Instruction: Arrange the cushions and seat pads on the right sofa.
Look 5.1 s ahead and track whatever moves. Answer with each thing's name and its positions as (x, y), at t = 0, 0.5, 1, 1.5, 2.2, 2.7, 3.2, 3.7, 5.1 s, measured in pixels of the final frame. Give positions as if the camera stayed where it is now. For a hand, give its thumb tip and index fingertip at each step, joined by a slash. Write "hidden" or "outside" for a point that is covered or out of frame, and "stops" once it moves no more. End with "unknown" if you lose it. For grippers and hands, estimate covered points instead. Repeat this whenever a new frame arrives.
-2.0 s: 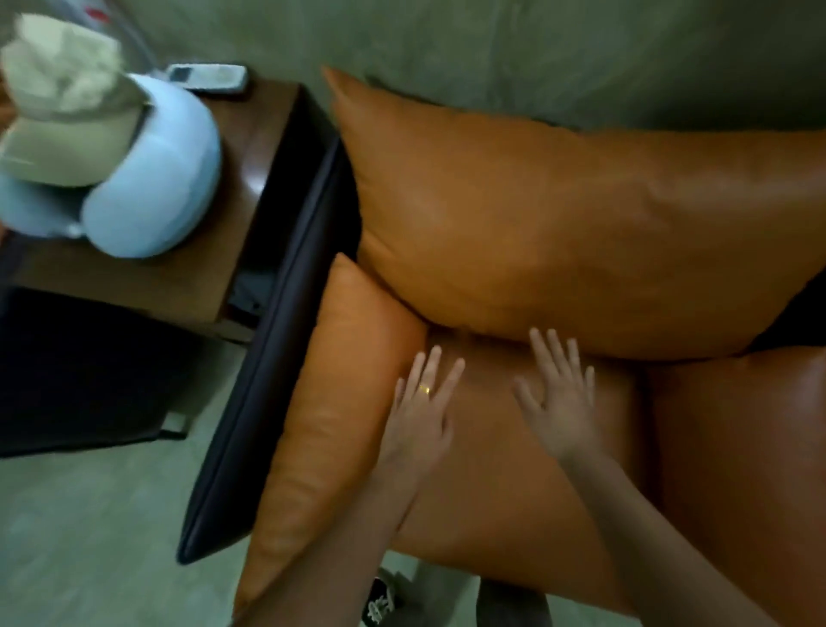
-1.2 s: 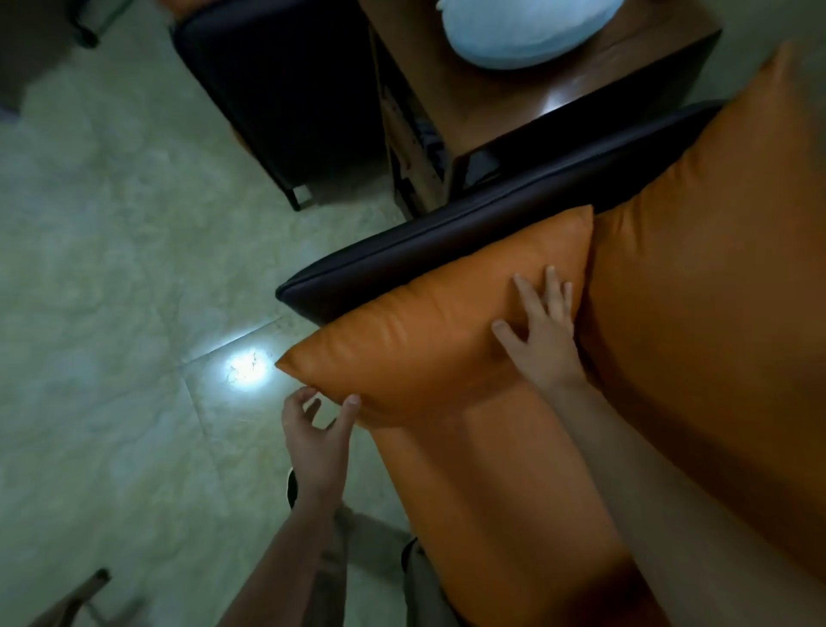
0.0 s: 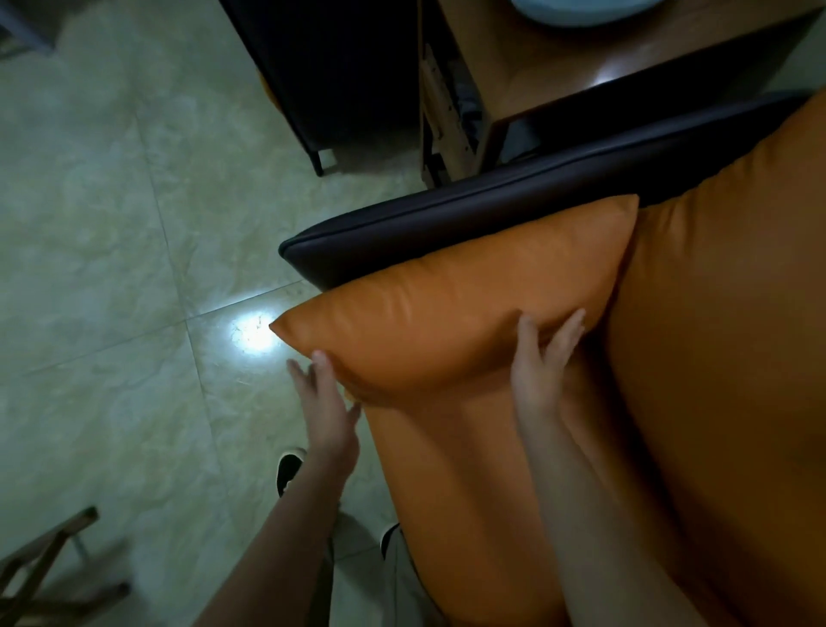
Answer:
small orange leather cushion: (458, 308) (453, 306) (472, 297) (505, 292) (491, 296) (482, 300) (467, 299) stops
left hand: (314, 345)/(297, 344) (298, 311)/(287, 312) (346, 315)/(281, 307) (391, 287)/(334, 263) (419, 319)/(340, 284) (366, 318)/(309, 271) (432, 311)/(448, 288) (517, 624)/(551, 602) outside

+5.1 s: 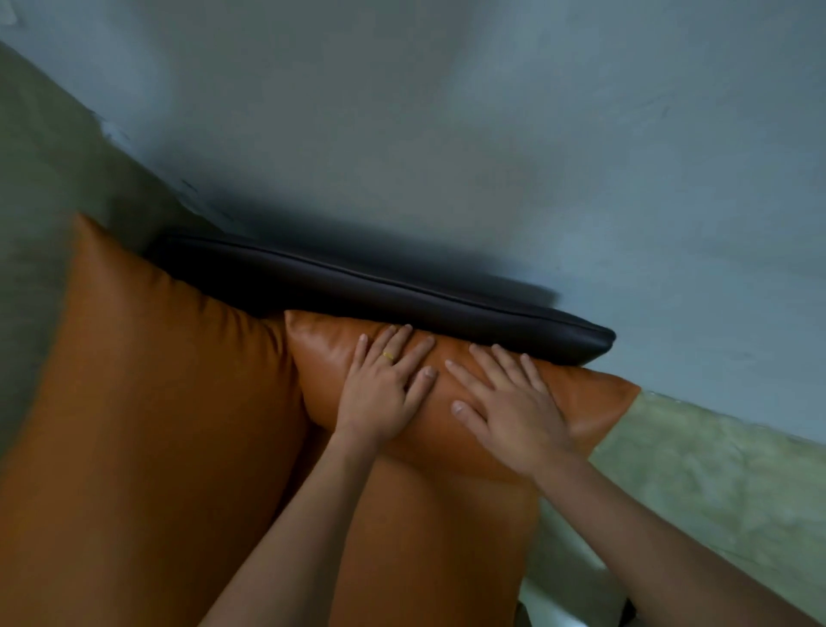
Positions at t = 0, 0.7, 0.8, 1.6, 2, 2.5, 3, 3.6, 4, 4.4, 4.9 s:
small orange leather cushion: (445, 394) (447, 395) (449, 394) (418, 387) (410, 389) (392, 383) (413, 387) (434, 375) (446, 349) stops
left hand: (427, 368)/(427, 337) (362, 350)/(330, 313) (413, 367)/(399, 322) (540, 430)/(520, 366) (536, 423)/(516, 366) (460, 398)/(454, 355) (391, 382)/(365, 339) (389, 380)/(365, 338) (404, 582)/(369, 547) outside outside
right hand: (456, 400)/(452, 357) (553, 410)/(574, 359) (510, 389)/(515, 338) (591, 429)/(646, 390) (567, 406)/(623, 361) (477, 384)/(516, 355) (517, 392)/(558, 359) (519, 398)/(561, 362) (496, 602)/(488, 527) outside outside

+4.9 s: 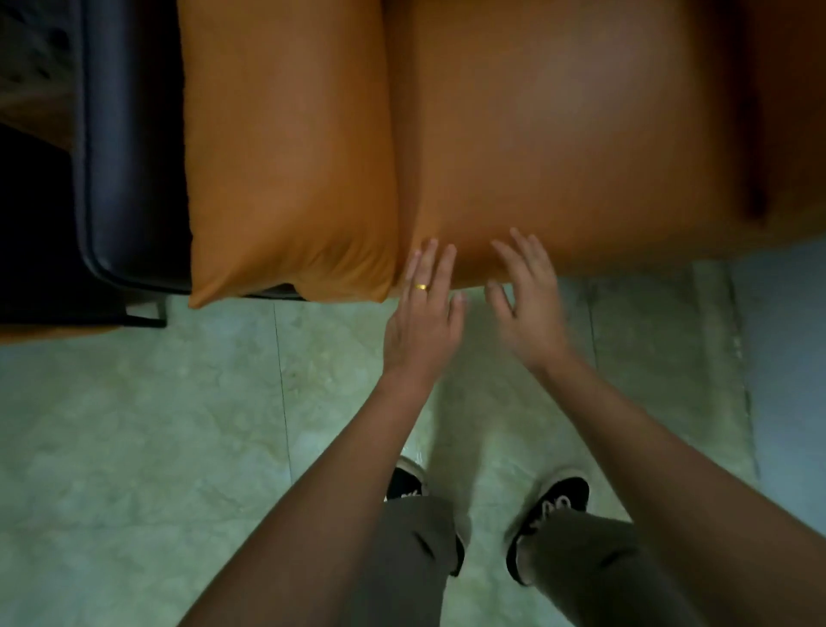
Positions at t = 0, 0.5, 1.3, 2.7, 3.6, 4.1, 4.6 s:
orange leather seat pad: (568, 116) (556, 144) (547, 147) (550, 146) (551, 172) (560, 170) (540, 157)
left hand: (458, 291)/(448, 247) (459, 256)/(446, 219) (440, 244)/(423, 212) (568, 220)/(563, 172) (611, 250)/(626, 201) (593, 248)/(615, 201) (597, 248)/(618, 204)
right hand: (492, 281)/(494, 245) (475, 247)/(480, 208) (475, 231)/(477, 199) (605, 210)/(614, 166) (729, 241)/(774, 236) unknown

